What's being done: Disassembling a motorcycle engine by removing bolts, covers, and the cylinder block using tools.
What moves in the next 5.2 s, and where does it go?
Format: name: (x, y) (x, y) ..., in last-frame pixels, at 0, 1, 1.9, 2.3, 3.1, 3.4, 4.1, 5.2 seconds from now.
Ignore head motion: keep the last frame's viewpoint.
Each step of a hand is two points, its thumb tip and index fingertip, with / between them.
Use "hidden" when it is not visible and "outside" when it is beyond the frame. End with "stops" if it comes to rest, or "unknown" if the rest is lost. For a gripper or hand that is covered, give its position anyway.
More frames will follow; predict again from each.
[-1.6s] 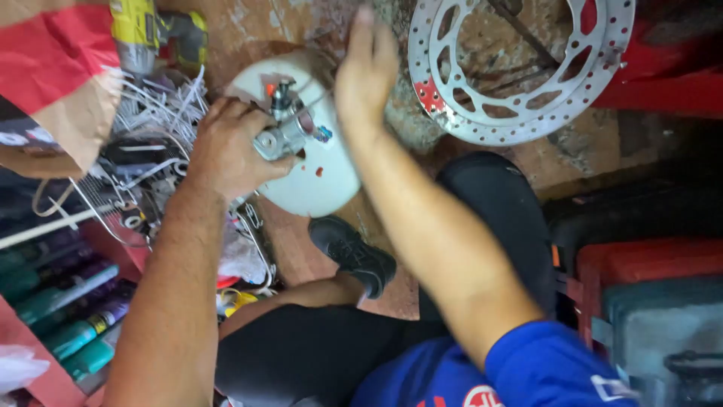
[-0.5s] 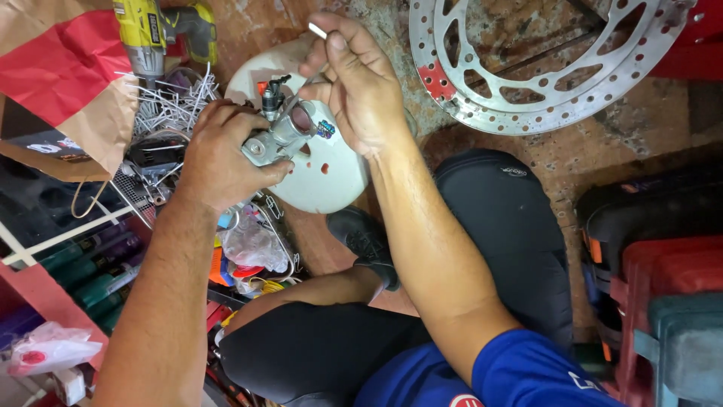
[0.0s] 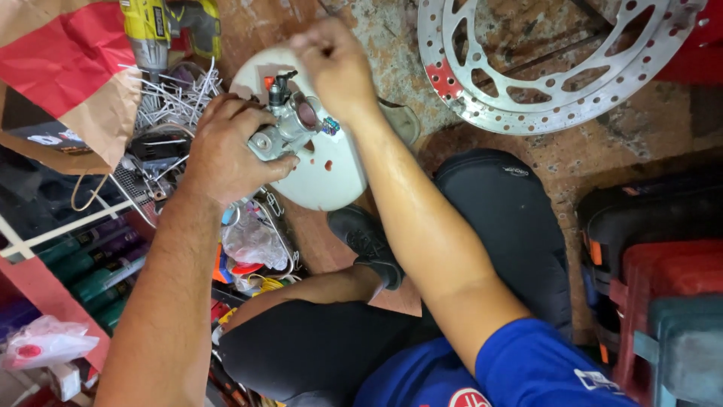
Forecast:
silver cylinder head: (260, 136) (248, 121) (268, 124) (269, 129) (291, 145) (292, 143) (294, 144) (286, 150)
metal intake manifold with orange-tipped injector: (294, 110) (267, 85) (291, 95) (294, 99) (322, 127) (323, 131) (323, 133) (318, 136)
long silver hex key: hidden hidden hidden (314, 89) (341, 133) (343, 140) (337, 147) (342, 135)
left hand: (291, 165)/(271, 119) (277, 129)/(257, 119) (300, 140)/(275, 106) (298, 141)/(276, 107) (308, 168)/(303, 143) (310, 165)/(306, 139) (311, 168)/(302, 142) (308, 169)/(299, 147)
right hand: (296, 41)/(302, 41) outside outside (342, 55)/(352, 63) (368, 142)/(386, 127) (390, 145)/(394, 142) (345, 150)/(384, 143) (363, 118)/(368, 98)

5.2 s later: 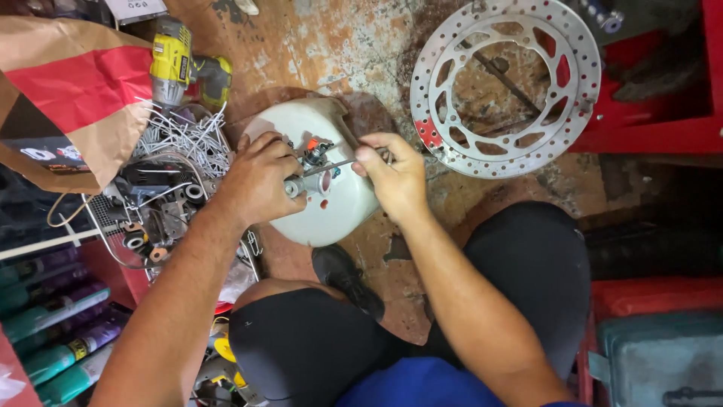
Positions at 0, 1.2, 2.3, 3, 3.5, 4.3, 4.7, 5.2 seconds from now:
silver cylinder head: (288, 175) (284, 181) (283, 184) (282, 183) (283, 184) (274, 183) (281, 158) (287, 196)
metal intake manifold with orange-tipped injector: (317, 166) (315, 172) (315, 173) (315, 172) (313, 173) (302, 174) (311, 166) (327, 175)
long silver hex key: (341, 164) (350, 165) (343, 165) (354, 168) (402, 136) (330, 224) (347, 218) (355, 196)
left hand: (305, 193)/(299, 174) (304, 199)/(295, 179) (300, 201)/(294, 182) (301, 200)/(297, 181) (305, 195)/(295, 168) (291, 210)/(279, 146) (295, 186)/(263, 125) (300, 167)/(287, 139)
right hand: (360, 151)/(365, 136) (416, 137)/(383, 134) (381, 150)/(375, 150) (406, 138)/(388, 121) (416, 148)/(434, 111) (326, 226)/(324, 209) (358, 240)/(365, 231) (360, 204)/(357, 197)

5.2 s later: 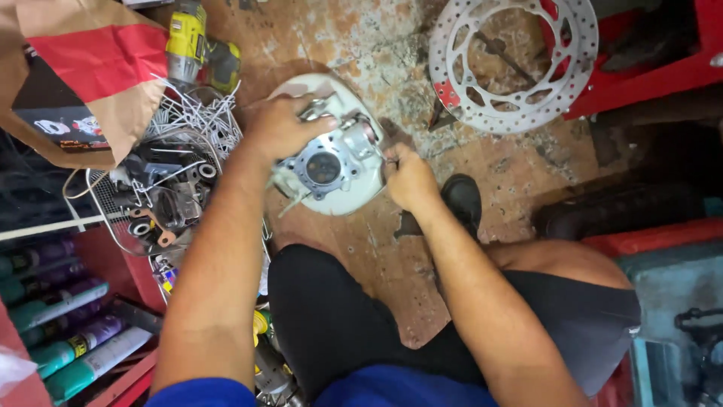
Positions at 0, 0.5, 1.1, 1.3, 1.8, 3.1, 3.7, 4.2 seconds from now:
silver cylinder head: (320, 156) (327, 151) (310, 140) (306, 134) (308, 134) (318, 137) (324, 140) (325, 141)
metal intake manifold with orange-tipped injector: (359, 135) (362, 132) (349, 116) (346, 112) (344, 115) (362, 127) stops
long silver hex key: (384, 157) (390, 153) (380, 142) (372, 132) (380, 139) (387, 148) (437, 127) (413, 125)
left hand: (336, 123)/(318, 103) (342, 174)/(319, 103) (329, 145)/(306, 88) (324, 134)/(301, 79) (323, 106)/(302, 81) (339, 119)/(319, 90) stops
right hand: (390, 163)/(385, 158) (400, 164)/(393, 158) (388, 157)/(379, 152) (385, 150)/(376, 144) (385, 155)/(404, 166) (392, 162)/(391, 156) (433, 132)/(478, 93) (420, 115)/(451, 85)

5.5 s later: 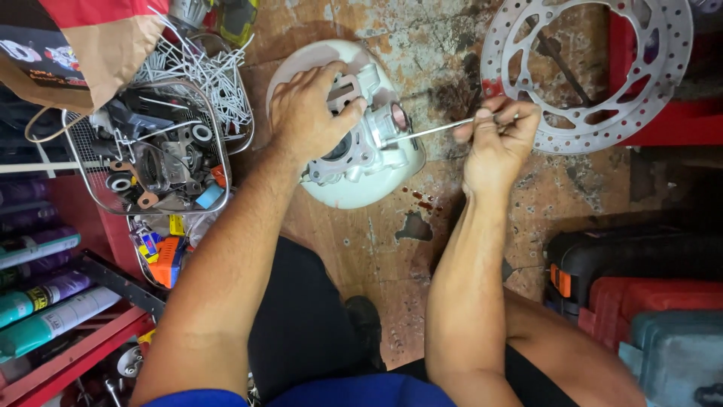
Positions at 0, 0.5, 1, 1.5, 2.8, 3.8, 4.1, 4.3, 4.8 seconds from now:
metal intake manifold with orange-tipped injector: (389, 121) (396, 120) (394, 125) (399, 128) (400, 128) (398, 129) (398, 128) (396, 126) (371, 99)
long silver hex key: (443, 127) (449, 131) (447, 126) (448, 129) (448, 130) (447, 131) (449, 128) (450, 128) (461, 114)
right hand: (484, 112)/(501, 117) (525, 112)/(494, 95) (478, 106)/(482, 111) (473, 118)/(480, 109) (470, 119)/(484, 96) (470, 122)/(488, 96) (471, 118)/(484, 97) (468, 115)/(472, 110) (496, 102)/(504, 83)

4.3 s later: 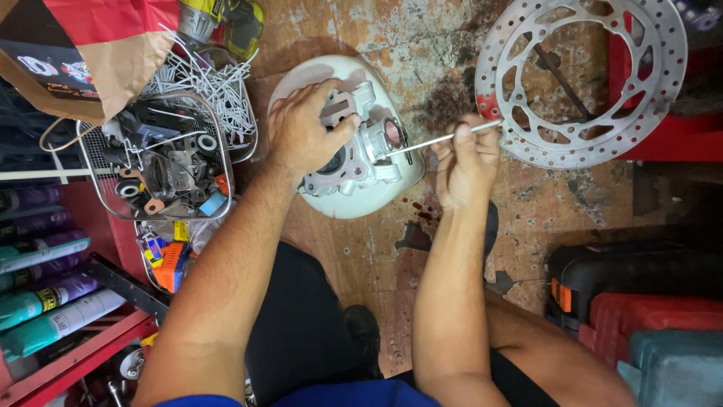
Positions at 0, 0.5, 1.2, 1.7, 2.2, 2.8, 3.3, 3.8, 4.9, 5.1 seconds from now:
silver cylinder head: (337, 142) (331, 132) (329, 128) (332, 126) (314, 137) (334, 143) (338, 138) (325, 138) (323, 140) (318, 140)
metal intake manifold with orange-tipped injector: (384, 136) (382, 134) (383, 138) (388, 132) (414, 159) (468, 156) stops
long silver hex key: (443, 138) (455, 124) (429, 86) (445, 110) (457, 130) (434, 168) (461, 248) (464, 243) (435, 132) (438, 143)
left hand: (354, 119)/(338, 81) (352, 113)/(333, 74) (348, 109)/(328, 71) (350, 110)/(326, 74) (316, 128)/(297, 93) (346, 116)/(329, 88) (352, 108)/(334, 81) (321, 116)/(311, 87) (317, 124)/(311, 90) (307, 121)/(305, 88)
right hand: (460, 125)/(464, 120) (489, 113)/(498, 94) (455, 63)/(465, 60) (349, 129)/(383, 99) (413, 143)/(407, 143) (415, 143)/(414, 146) (420, 237)/(421, 236) (427, 235)/(424, 224) (370, 126)/(373, 124) (389, 132)/(391, 127)

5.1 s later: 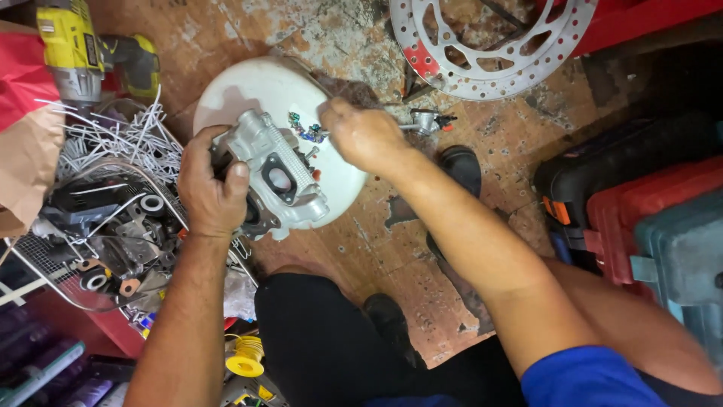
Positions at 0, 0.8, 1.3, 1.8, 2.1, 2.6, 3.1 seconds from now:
silver cylinder head: (262, 177) (264, 175) (286, 166) (290, 158) (295, 158) (290, 159) (288, 154)
long silver hex key: (390, 128) (372, 123) hidden hidden hidden hidden hidden
left hand: (241, 165)/(224, 128) (238, 162)/(222, 127) (288, 143)/(260, 110) (293, 139)/(267, 104) (293, 137)/(268, 102) (291, 136)/(265, 100) (293, 130)/(262, 99)
right hand: (334, 135)/(335, 129) (360, 133)/(358, 124) (421, 125)/(428, 126) (438, 102)/(447, 110) (411, 102)/(424, 106) (424, 122)/(441, 118) (426, 118)/(430, 114)

